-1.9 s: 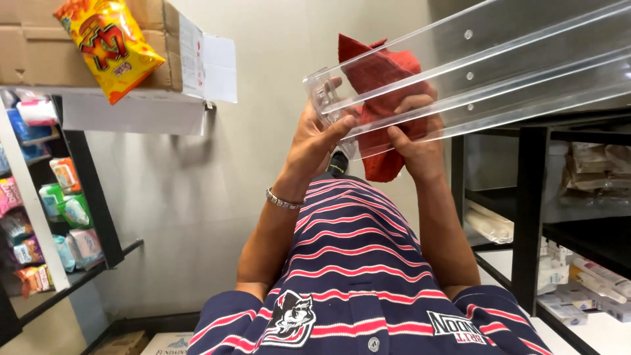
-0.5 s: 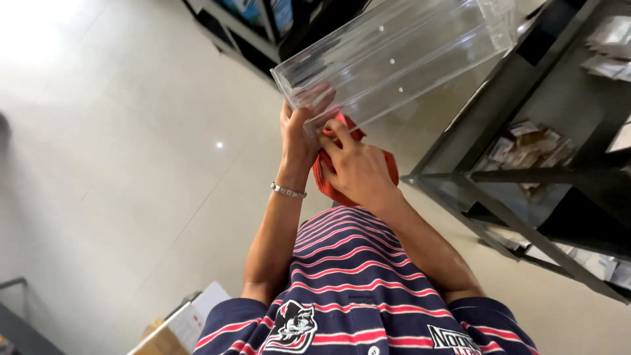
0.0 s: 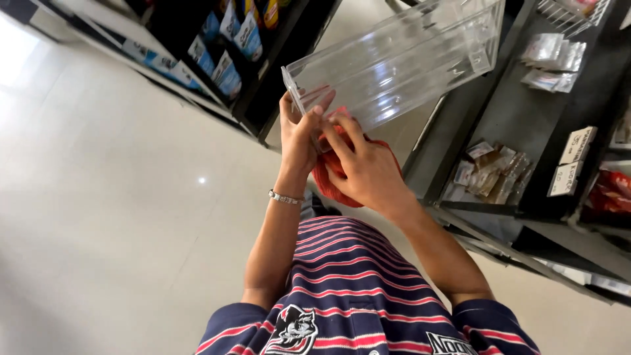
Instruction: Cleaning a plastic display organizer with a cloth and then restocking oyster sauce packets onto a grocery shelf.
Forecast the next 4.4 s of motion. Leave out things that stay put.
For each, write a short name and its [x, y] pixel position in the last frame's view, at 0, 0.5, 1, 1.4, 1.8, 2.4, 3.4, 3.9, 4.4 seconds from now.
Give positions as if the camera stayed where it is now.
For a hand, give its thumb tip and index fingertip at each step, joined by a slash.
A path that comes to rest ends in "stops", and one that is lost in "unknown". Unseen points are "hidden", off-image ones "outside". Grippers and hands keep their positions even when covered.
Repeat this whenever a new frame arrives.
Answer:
clear plastic display organizer: [396, 65] outside outside outside outside outside outside outside outside
red cleaning cloth: [350, 170] [340, 68] outside outside outside outside outside outside outside
left hand: [317, 109]/[302, 89] [331, 3]/outside outside outside outside outside outside outside outside
right hand: [326, 168]/[325, 127] [319, 49]/[333, 1] outside outside outside outside outside outside outside

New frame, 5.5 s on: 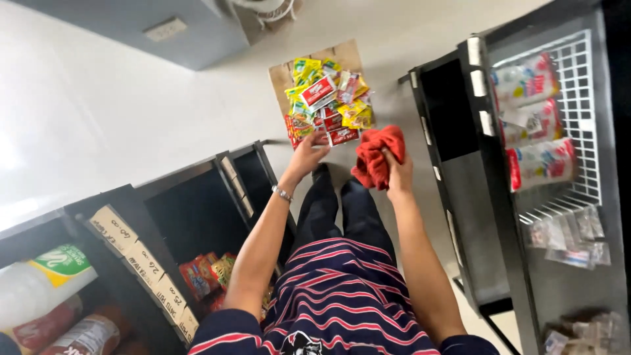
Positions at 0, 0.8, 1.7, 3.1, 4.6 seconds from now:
red cleaning cloth: [378, 156] [355, 142] [363, 69] [445, 131] [497, 40]
red oyster sauce packet: [318, 94] [319, 88] hidden hidden [408, 70]
left hand: [330, 151]/[328, 136] [317, 97]/[307, 78] [334, 103]/[361, 95] [360, 190]/[424, 103] [393, 86]/outside
right hand: [383, 150]/[385, 141] [368, 127]/[358, 126] [370, 70]/[369, 52] [424, 167]/[419, 133] [507, 47]/[557, 22]

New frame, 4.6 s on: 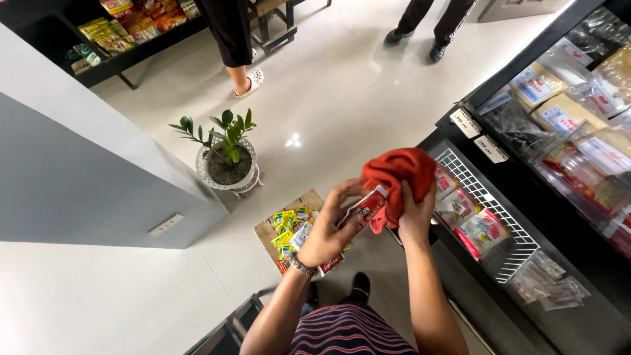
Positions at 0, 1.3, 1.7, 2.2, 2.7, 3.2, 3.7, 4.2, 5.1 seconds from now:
red cleaning cloth: [399, 180] [363, 238] [402, 226] [396, 211] [481, 242] [533, 204] [524, 205] [531, 199] [538, 195]
red oyster sauce packet: [363, 209] [364, 208] [412, 211] [406, 207] [535, 227] [621, 182] [603, 186] [618, 183] [618, 174]
left hand: [359, 220]/[358, 180] [339, 198]/[352, 193] [390, 199]/[399, 194] [386, 189]/[399, 194] [489, 205]/[484, 202] [551, 168]/[567, 148] [565, 170]/[559, 163] [562, 171]/[567, 160] [561, 167]/[576, 155]
right hand: [405, 183]/[421, 166] [392, 210]/[411, 190] [413, 214]/[415, 203] [415, 215]/[413, 209] [540, 238]/[544, 231] [619, 192]/[625, 187] [591, 194]/[598, 189] [604, 199]/[611, 197] [597, 190]/[604, 184]

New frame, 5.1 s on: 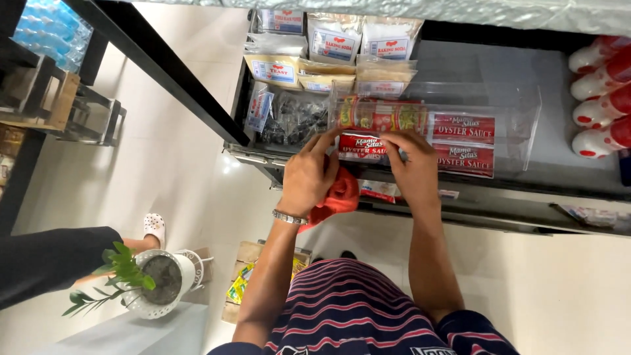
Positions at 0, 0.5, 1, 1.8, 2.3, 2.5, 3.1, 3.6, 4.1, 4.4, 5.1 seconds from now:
red cleaning cloth: [337, 195] [341, 190] [344, 191] [294, 233] outside outside outside [230, 354] [208, 326] [230, 282] [322, 266]
red oyster sauce packet: [366, 146] [359, 148] [361, 142] [381, 126] stops
left hand: [336, 155]/[338, 133] [335, 159]/[337, 137] [339, 166]/[341, 150] [273, 231]/[265, 218] outside outside outside outside [188, 344]/[172, 335] [209, 308]/[195, 307] [294, 292]/[285, 283]
right hand: [382, 145]/[383, 136] [375, 153]/[378, 139] [376, 143]/[381, 136] [280, 254]/[266, 232] outside outside outside outside/[195, 335] [223, 325]/[193, 297] [222, 262]/[202, 254] [326, 268]/[321, 270]

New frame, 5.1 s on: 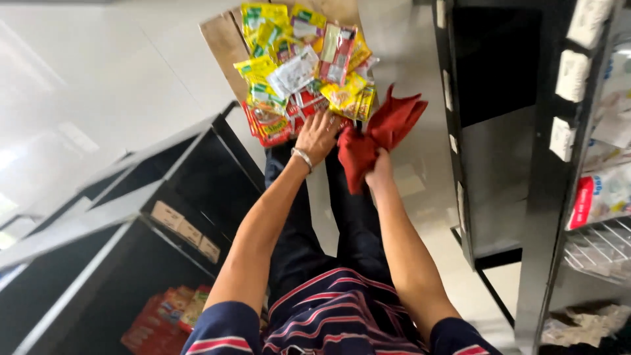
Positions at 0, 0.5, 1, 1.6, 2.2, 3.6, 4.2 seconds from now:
red cleaning cloth: [375, 138] [347, 133] [356, 120] [367, 104] [379, 48] hidden hidden
red oyster sauce packet: [337, 122] [329, 114] [265, 115] [261, 79] outside hidden hidden
small wooden stool piled with sachets: [294, 61] [294, 61] [307, 49] [311, 30] outside hidden hidden
left hand: [334, 138]/[337, 119] [321, 132]/[326, 113] [258, 130]/[254, 119] [260, 96]/[255, 84] outside unknown
right hand: [377, 146]/[367, 138] [356, 117]/[354, 108] [369, 97]/[366, 91] [383, 86]/[390, 77] [407, 28]/[409, 16] unknown

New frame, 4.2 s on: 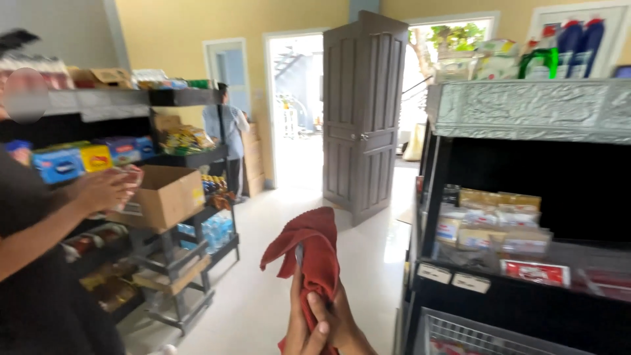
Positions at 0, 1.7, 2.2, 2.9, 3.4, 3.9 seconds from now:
red cleaning cloth: [311, 254] [301, 264] [302, 225] [309, 226] [324, 241] [290, 244]
left hand: [325, 320]/[298, 264] [294, 320]/[293, 257] [301, 282]/[292, 221] [309, 264]/[289, 224] [329, 282]/[304, 241] [290, 302]/[289, 237]

